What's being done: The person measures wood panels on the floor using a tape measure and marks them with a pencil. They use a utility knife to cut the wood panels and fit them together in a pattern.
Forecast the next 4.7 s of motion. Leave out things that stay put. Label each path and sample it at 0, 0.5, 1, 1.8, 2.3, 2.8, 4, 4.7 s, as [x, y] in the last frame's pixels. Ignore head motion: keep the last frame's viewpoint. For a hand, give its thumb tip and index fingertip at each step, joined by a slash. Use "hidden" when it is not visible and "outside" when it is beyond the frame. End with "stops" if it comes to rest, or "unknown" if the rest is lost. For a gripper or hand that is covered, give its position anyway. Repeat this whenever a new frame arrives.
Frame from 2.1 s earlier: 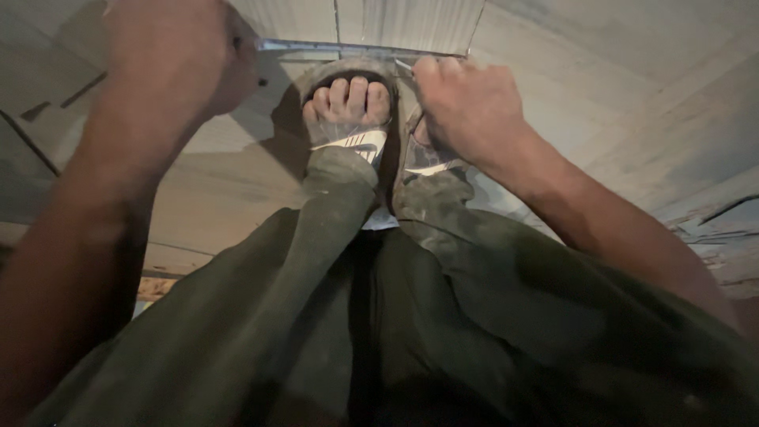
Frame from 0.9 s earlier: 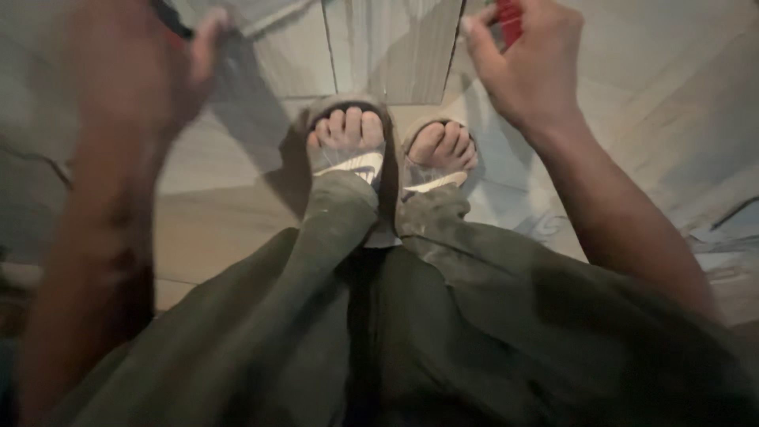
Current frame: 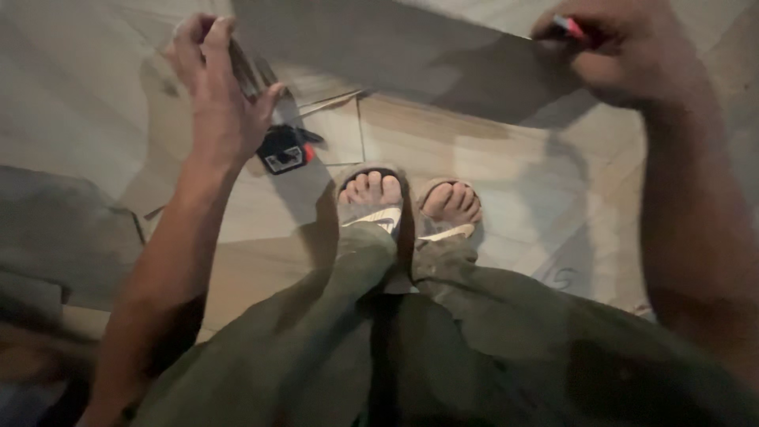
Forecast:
red utility knife: [574, 30] [534, 2] outside [556, 90] [558, 113] [524, 141] hidden [508, 150]
narrow pale wood panel strip: [415, 57] [406, 45] [396, 32] [450, 52] [490, 37] [463, 67] [446, 65] [457, 56]
narrow pale wood panel strip: [415, 57] [398, 48] [381, 39] [429, 50] [485, 37] [456, 60] [443, 60] [445, 55]
left hand: [269, 94]/[230, 31] [290, 71]/outside [315, 95]/[290, 9] [321, 29]/outside [337, 7]/outside [422, 80]/[395, 21] [422, 108]/[381, 21] [410, 92]/[419, 86]

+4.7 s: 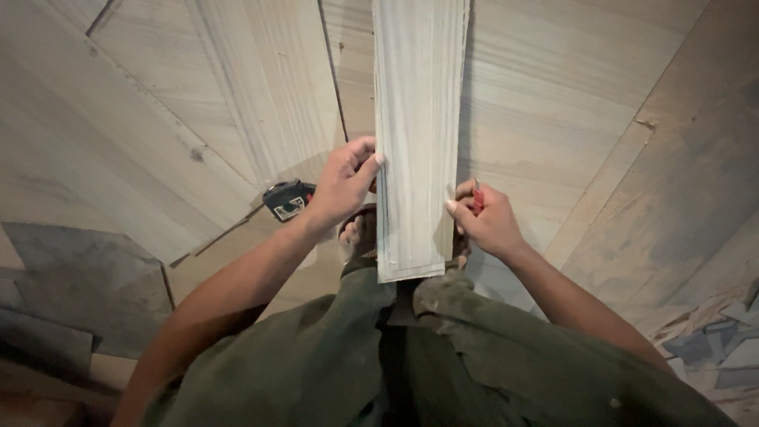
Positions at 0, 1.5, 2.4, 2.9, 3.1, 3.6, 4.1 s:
red utility knife: [478, 199] [473, 201] [534, 183] [525, 164] [523, 157] [504, 153] [496, 151]
narrow pale wood panel strip: [417, 125] [416, 129] [146, 131] [98, 60] stops
narrow pale wood panel strip: [420, 133] [416, 134] [507, 120] [500, 82] [494, 65] [480, 69] [484, 124]
wider pale wood panel: [267, 83] [267, 83] [267, 83] [267, 83] [267, 83] [283, 85] [367, 63]
left hand: [383, 154]/[391, 150] [388, 157]/[384, 150] [55, 90]/[58, 88] [234, 120]/[166, 85] [303, 121]/[246, 71] [301, 123]/[247, 71] [327, 122]/[328, 86]
right hand: [450, 205]/[456, 197] [452, 209]/[455, 207] [522, 182]/[533, 190] [509, 165]/[522, 172] [508, 158]/[520, 163] [492, 154]/[503, 155] [485, 150]/[497, 152]

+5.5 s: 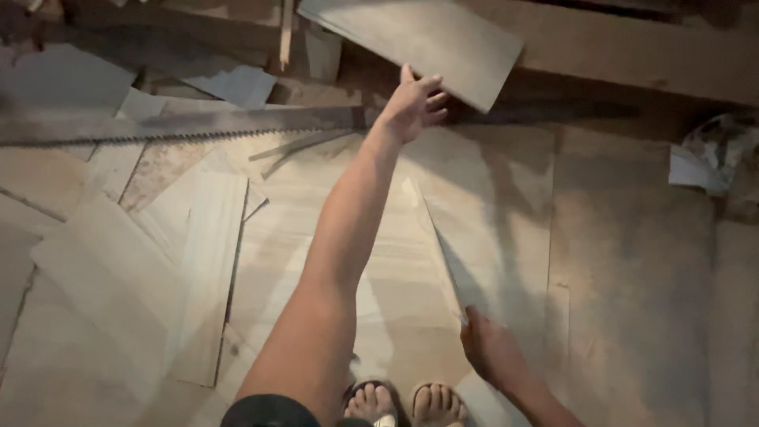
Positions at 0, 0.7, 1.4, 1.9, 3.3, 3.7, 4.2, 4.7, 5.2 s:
red utility knife: hidden hidden [500, 307] [556, 325] [468, 319] [489, 307] [494, 331] [498, 340] [487, 353]
narrow pale wood panel strip: [209, 279] [209, 279] [209, 279] [244, 273] [360, 283] [356, 290] [307, 304] [336, 372] [336, 372]
narrow pale wood panel strip: [438, 251] [461, 260] [447, 267] [484, 282] [405, 282] [437, 262] [438, 282] [432, 293] [396, 333]
wider pale wood panel: [415, 42] [475, 45] hidden hidden hidden hidden hidden hidden hidden
left hand: [433, 68]/[417, 58] [418, 96]/[402, 69] [324, 387]/[305, 364] [263, 342]/[215, 335] [399, 340]/[395, 346] [362, 340]/[364, 335] [297, 335]/[287, 320] [280, 328]/[259, 311] [332, 293]/[324, 273]
right hand: [466, 321]/[469, 308] [486, 322]/[494, 313] [482, 319]/[497, 311] [529, 334]/[537, 332] [451, 323]/[470, 323] [470, 310]/[482, 308] [475, 333]/[493, 336] [480, 347]/[486, 343] [481, 363]/[479, 357]

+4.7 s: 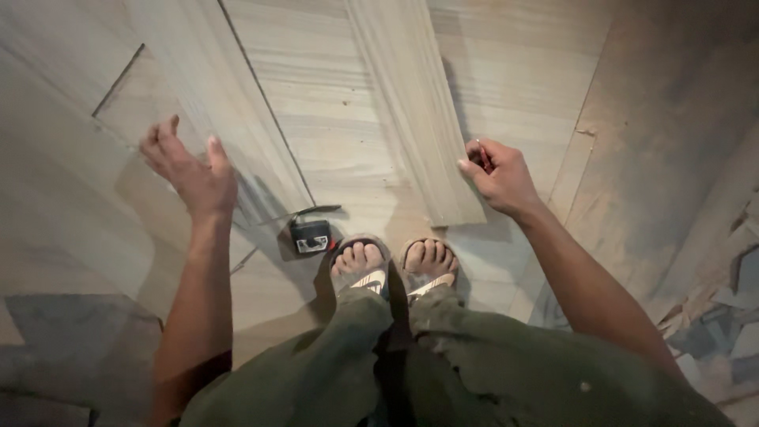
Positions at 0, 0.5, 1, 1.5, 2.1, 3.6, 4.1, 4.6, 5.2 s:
red utility knife: [484, 158] [471, 171] [519, 193] [512, 212] [553, 204] [523, 202] [518, 192] [512, 184] [527, 185]
narrow pale wood panel strip: [413, 101] [367, 146] [347, 127] [362, 144] [365, 168] [412, 138] [411, 148] [425, 149] [400, 140]
left hand: [215, 140]/[179, 115] [282, 92]/[267, 60] [262, 89]/[249, 66] [266, 119]/[249, 90] [252, 149]/[257, 98] unknown
right hand: [462, 165]/[469, 161] [463, 181]/[461, 175] [501, 185]/[497, 183] [489, 208]/[500, 190] [526, 206]/[530, 177] [509, 201]/[518, 185] [503, 199]/[515, 182] [498, 191]/[510, 174] [507, 193]/[519, 181]

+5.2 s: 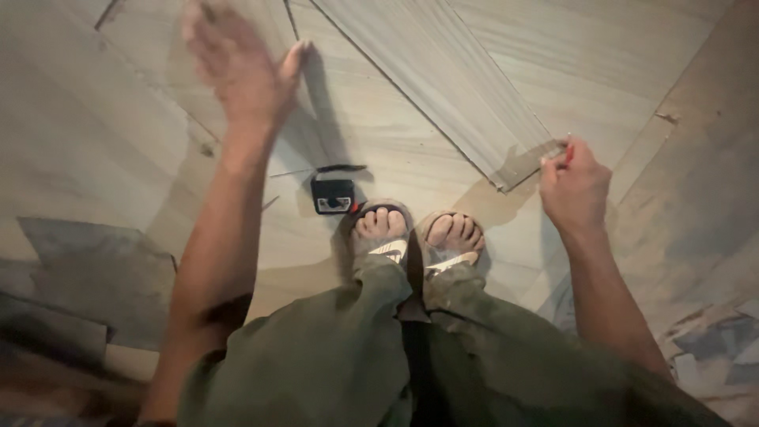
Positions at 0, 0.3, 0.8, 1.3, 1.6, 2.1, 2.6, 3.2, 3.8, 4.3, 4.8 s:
red utility knife: [569, 152] [576, 158] [595, 173] [635, 205] [504, 193] [527, 198] [562, 275] [398, 175] [322, 163] [341, 169] [360, 174]
narrow pale wood panel strip: [279, 95] [271, 92] [247, 71] [317, 120] [417, 196] [419, 185] [434, 223] [410, 198] [401, 191] [404, 193] [410, 195]
left hand: [306, 49]/outside [291, 60]/[190, 5] [190, 11]/outside [238, 78]/[241, 78] [320, 189]/[324, 183] [310, 201]/[309, 199] [293, 177]/[296, 156] [326, 174]/[333, 169] [322, 180]/[334, 176] stops
right hand: [544, 158]/[561, 146] [554, 154]/[571, 140] outside [555, 216]/[562, 192] [504, 129]/[502, 114] [540, 145]/[538, 135] [540, 273]/[538, 278] [418, 187]/[408, 172] [347, 175]/[331, 157] [366, 181]/[352, 163] [382, 186]/[375, 169]

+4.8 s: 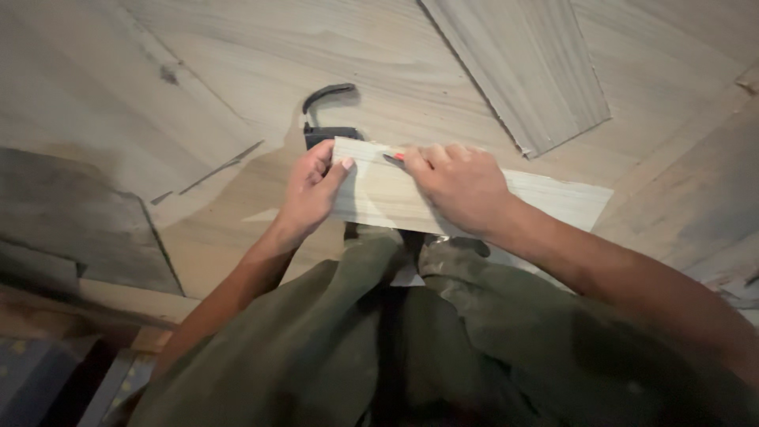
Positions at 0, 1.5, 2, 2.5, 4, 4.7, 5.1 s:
red utility knife: [400, 158] [592, 216] [630, 230] [448, 185] [678, 281] [622, 249] [684, 270]
narrow pale wood panel strip: [463, 199] [441, 197] [465, 205] [463, 204] [455, 212] [453, 218] [460, 224]
left hand: [350, 159]/[359, 151] [342, 154]/[349, 144] [359, 161]/[364, 152] [359, 161]/[364, 152] [358, 168]/[342, 182] [362, 176]/[350, 187] [363, 174]/[360, 171]
right hand: [423, 174]/[418, 154] [614, 234]/[604, 219] [611, 223]/[613, 216] [458, 182]/[453, 166] [659, 282]/[671, 269] [609, 234]/[616, 233] [675, 256]/[681, 255]

